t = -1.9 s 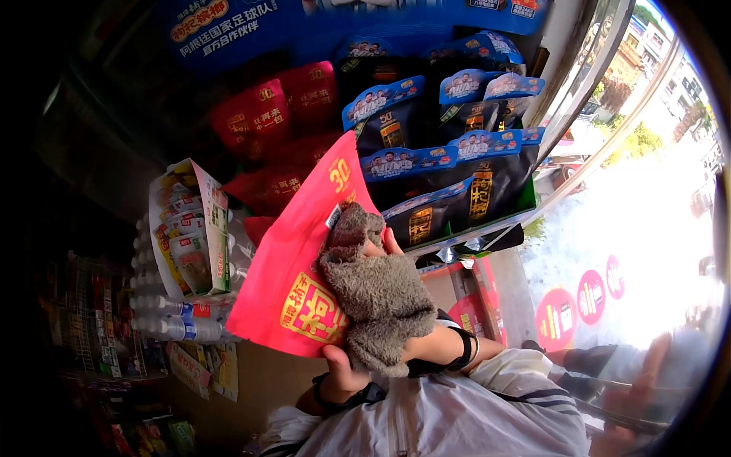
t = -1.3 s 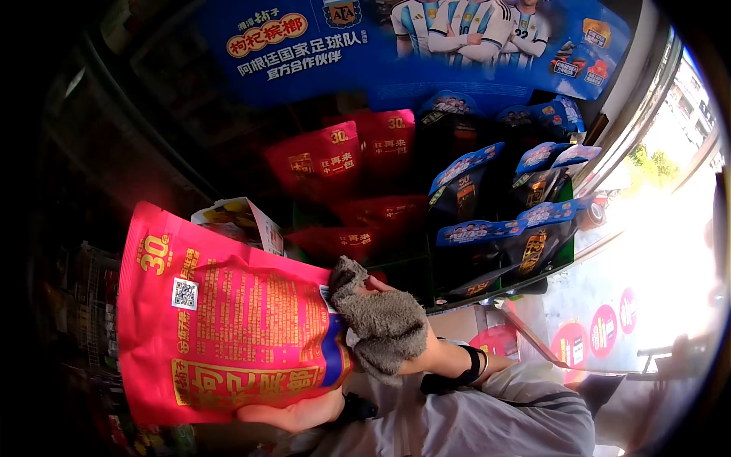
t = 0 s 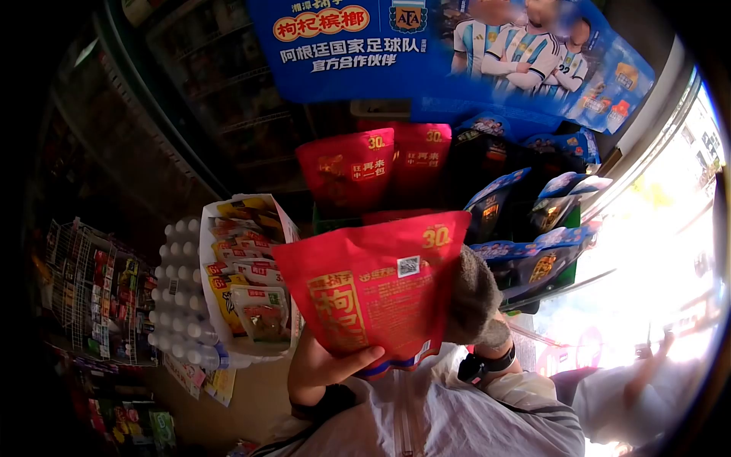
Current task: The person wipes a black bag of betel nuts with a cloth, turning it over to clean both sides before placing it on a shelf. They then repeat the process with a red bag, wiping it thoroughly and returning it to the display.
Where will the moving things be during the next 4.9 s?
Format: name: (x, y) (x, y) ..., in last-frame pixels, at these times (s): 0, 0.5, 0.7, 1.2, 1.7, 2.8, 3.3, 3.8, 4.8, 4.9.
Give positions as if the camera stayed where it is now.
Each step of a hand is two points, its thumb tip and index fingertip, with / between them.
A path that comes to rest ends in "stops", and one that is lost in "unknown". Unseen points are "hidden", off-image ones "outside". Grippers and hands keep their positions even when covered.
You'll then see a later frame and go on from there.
red betel nut bag: (379, 291) (402, 310) (402, 308) (390, 311) (412, 323) (414, 353) (390, 251) (395, 284) (387, 321) (323, 293)
gray cleaning cloth: (472, 297) (477, 300) (480, 298) (519, 259) (504, 283) (552, 286) (417, 363) (445, 340) (558, 287) (558, 282)
left hand: (377, 349)/(358, 299) (402, 353)/(395, 326) (400, 354)/(393, 330) (382, 360)/(381, 336) (396, 366)/(395, 347) (374, 390)/(384, 363) (392, 323)/(353, 272) (388, 353)/(336, 283) (381, 364)/(359, 324) (346, 356)/(310, 308)
right hand: (433, 300)/(431, 264) (446, 285)/(455, 266) (447, 287)/(454, 266) (499, 249)/(520, 224) (480, 274)/(484, 253) (517, 298)/(525, 272) (388, 368)/(389, 292) (432, 325)/(435, 302) (577, 284)/(580, 260) (565, 283)/(575, 269)

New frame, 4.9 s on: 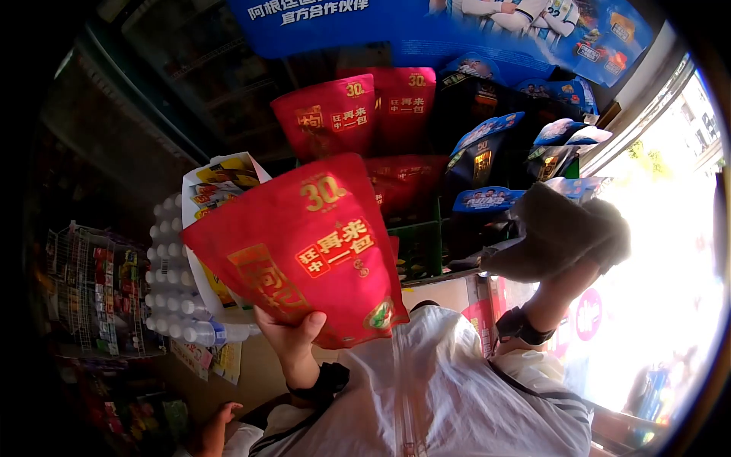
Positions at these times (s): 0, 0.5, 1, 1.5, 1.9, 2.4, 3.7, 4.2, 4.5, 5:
red betel nut bag: (311, 254) (221, 312) (361, 341) (385, 336) (362, 284) (388, 258) (379, 258) stops
gray cleaning cloth: (560, 235) (438, 285) (469, 316) (482, 319) (485, 316) (496, 317) (486, 340) stops
left hand: (328, 316)/(289, 265) (250, 362)/(230, 306) (296, 396)/(269, 335) (357, 360)/(347, 351) (351, 317)/(342, 312) (392, 268)/(391, 253) (461, 332)/(447, 339) (457, 330)/(449, 336) stops
right hand: (567, 236)/(577, 222) (415, 314)/(400, 271) (447, 332)/(442, 320) (465, 331)/(460, 311) (477, 325)/(470, 318) (490, 326)/(482, 320) (490, 332)/(482, 335) stops

